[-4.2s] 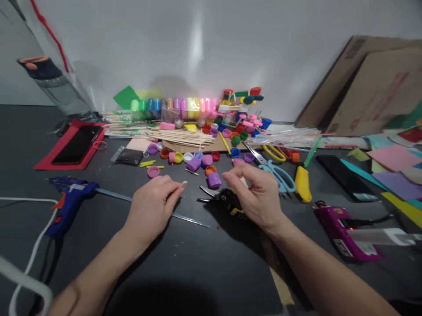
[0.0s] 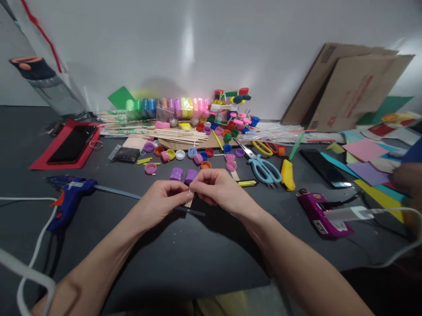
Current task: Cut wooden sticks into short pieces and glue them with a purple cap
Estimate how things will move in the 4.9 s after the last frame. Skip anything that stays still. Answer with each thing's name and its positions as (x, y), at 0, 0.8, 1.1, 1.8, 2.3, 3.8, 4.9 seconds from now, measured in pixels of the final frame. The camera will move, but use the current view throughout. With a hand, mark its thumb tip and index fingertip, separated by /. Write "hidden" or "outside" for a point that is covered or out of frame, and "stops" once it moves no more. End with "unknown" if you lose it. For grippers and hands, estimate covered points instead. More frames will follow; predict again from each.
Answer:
black and yellow snips: (247, 184) (247, 184) (226, 196) (244, 188) (256, 188) (219, 186) (224, 190)
bunch of short wooden sticks: (190, 197) (187, 187) (174, 175) (177, 184) (194, 195) (186, 184) (183, 187)
left hand: (194, 193)/(191, 202) (188, 182)/(185, 192) (176, 175)/(172, 185) (186, 182)/(178, 192) (201, 194)/(197, 202) (185, 187)/(190, 183) (178, 185)/(185, 185)
right hand: (188, 185)/(194, 192) (195, 183)/(193, 184) (231, 198)/(227, 183) (245, 197)/(248, 182) (190, 192)/(188, 187) (230, 192)/(220, 173) (235, 201)/(227, 191)

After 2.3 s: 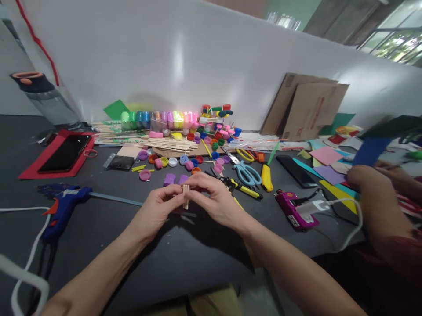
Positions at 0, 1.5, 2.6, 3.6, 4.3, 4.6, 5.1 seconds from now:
black and yellow snips: (236, 186) (207, 187) (212, 191) (207, 194) stops
bunch of short wooden sticks: (186, 196) (179, 186) (177, 189) stops
left hand: (192, 194)/(189, 202) (178, 189)/(183, 185) (172, 188)/(178, 187) stops
right hand: (183, 193)/(181, 189) (217, 193)/(208, 177) (222, 200)/(214, 192) (214, 203)/(208, 191) (214, 204)/(207, 193) (214, 205)/(209, 194) (215, 206)/(210, 199)

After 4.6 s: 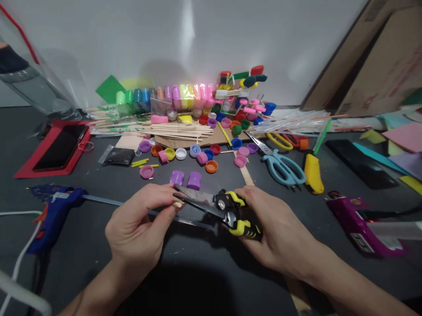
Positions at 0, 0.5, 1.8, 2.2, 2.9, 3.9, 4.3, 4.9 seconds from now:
black and yellow snips: (229, 212) (230, 212) (231, 211) (235, 202) (240, 203) (234, 194) (230, 197) (228, 207)
bunch of short wooden sticks: (178, 204) (178, 202) (180, 201) (179, 193) (192, 205) (182, 201) (175, 195) (180, 193)
left hand: (174, 201)/(181, 203) (175, 200)/(181, 203) (176, 198)/(182, 203) (185, 197)/(179, 195) (195, 206)/(192, 206) (184, 185)/(187, 191) (182, 182)/(176, 189) (179, 188)/(171, 195)
right hand: (239, 221)/(230, 206) (240, 222)/(232, 211) (242, 218)/(237, 213) (241, 213)/(231, 197) (254, 211)/(245, 200) (242, 210)/(233, 193) (239, 213)/(230, 196) (236, 212)/(230, 195)

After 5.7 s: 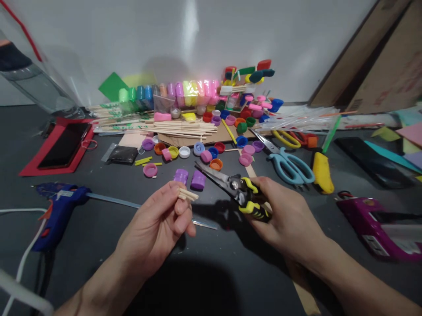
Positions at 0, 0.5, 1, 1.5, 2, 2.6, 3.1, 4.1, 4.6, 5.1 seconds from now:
black and yellow snips: (241, 194) (262, 188) (267, 190) stops
bunch of short wooden sticks: (187, 195) (193, 197) (199, 204) (196, 205) (208, 219) (214, 223) (212, 223) (226, 176) (252, 175) (195, 271)
left hand: (188, 187)/(182, 195) (195, 191)/(193, 196) (205, 199)/(199, 203) (208, 206)/(203, 211) (210, 207)/(217, 215) (216, 210)/(212, 222) (213, 207)/(209, 219) (179, 194)/(178, 190) (140, 196)/(148, 191) (135, 191)/(143, 185)
right hand: (247, 204)/(245, 190) (262, 201)/(278, 193) (213, 215)/(211, 218) (200, 216)/(204, 231) (209, 229)/(210, 242) (216, 237)/(226, 249) (223, 237)/(215, 244) (231, 181)/(234, 187) (251, 183)/(249, 189) (210, 267)/(197, 272)

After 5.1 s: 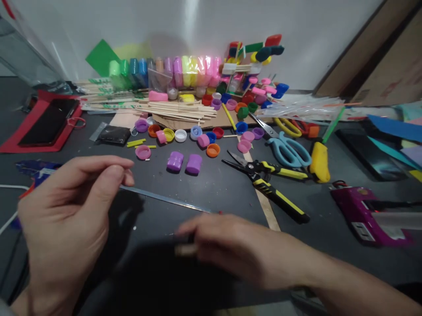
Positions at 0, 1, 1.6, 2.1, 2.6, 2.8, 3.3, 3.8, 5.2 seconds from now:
blue hot glue gun: (41, 171) (41, 171) (41, 171) (41, 171) (40, 183) (48, 182) (52, 185) (204, 161) (253, 159)
bunch of short wooden sticks: (186, 250) (198, 193) (171, 183) (167, 185) (175, 183) stops
left hand: (123, 165)/(132, 160) (134, 268)/(153, 261) (80, 286)/(94, 269) (57, 279)/(75, 262) (23, 220)/(10, 213) (36, 213)/(35, 217) (12, 269)/(29, 256) (189, 244)/(185, 221) (174, 188)/(181, 188)
right hand: (202, 246)/(188, 250) (208, 193)/(211, 200) (179, 192)/(179, 177) (174, 188)/(174, 173) (110, 239)/(113, 220) (111, 244)/(113, 225) outside/(39, 203) (191, 198)/(161, 188) (268, 161)/(226, 166)

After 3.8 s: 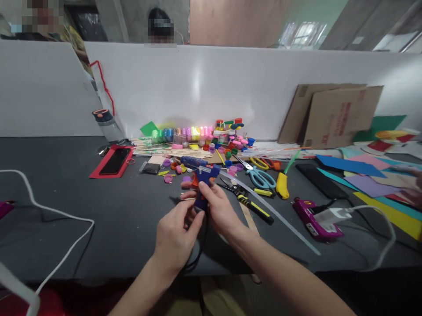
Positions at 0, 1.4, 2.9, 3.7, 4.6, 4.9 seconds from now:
blue hot glue gun: (203, 178) (227, 178) (225, 179) (230, 179) (230, 188) (230, 189)
short wooden stick: hidden hidden (209, 207) (198, 194) (190, 182) (190, 182)
left hand: (197, 210)/(195, 204) (187, 197)/(191, 199) (211, 216)/(202, 204) (200, 199)/(197, 187) (191, 192)/(191, 168) (191, 193)/(191, 169)
right hand: (198, 180)/(188, 183) (227, 176)/(214, 182) (212, 184)/(215, 184) (226, 178)/(220, 187) (230, 191)/(218, 199) (229, 192)/(219, 200)

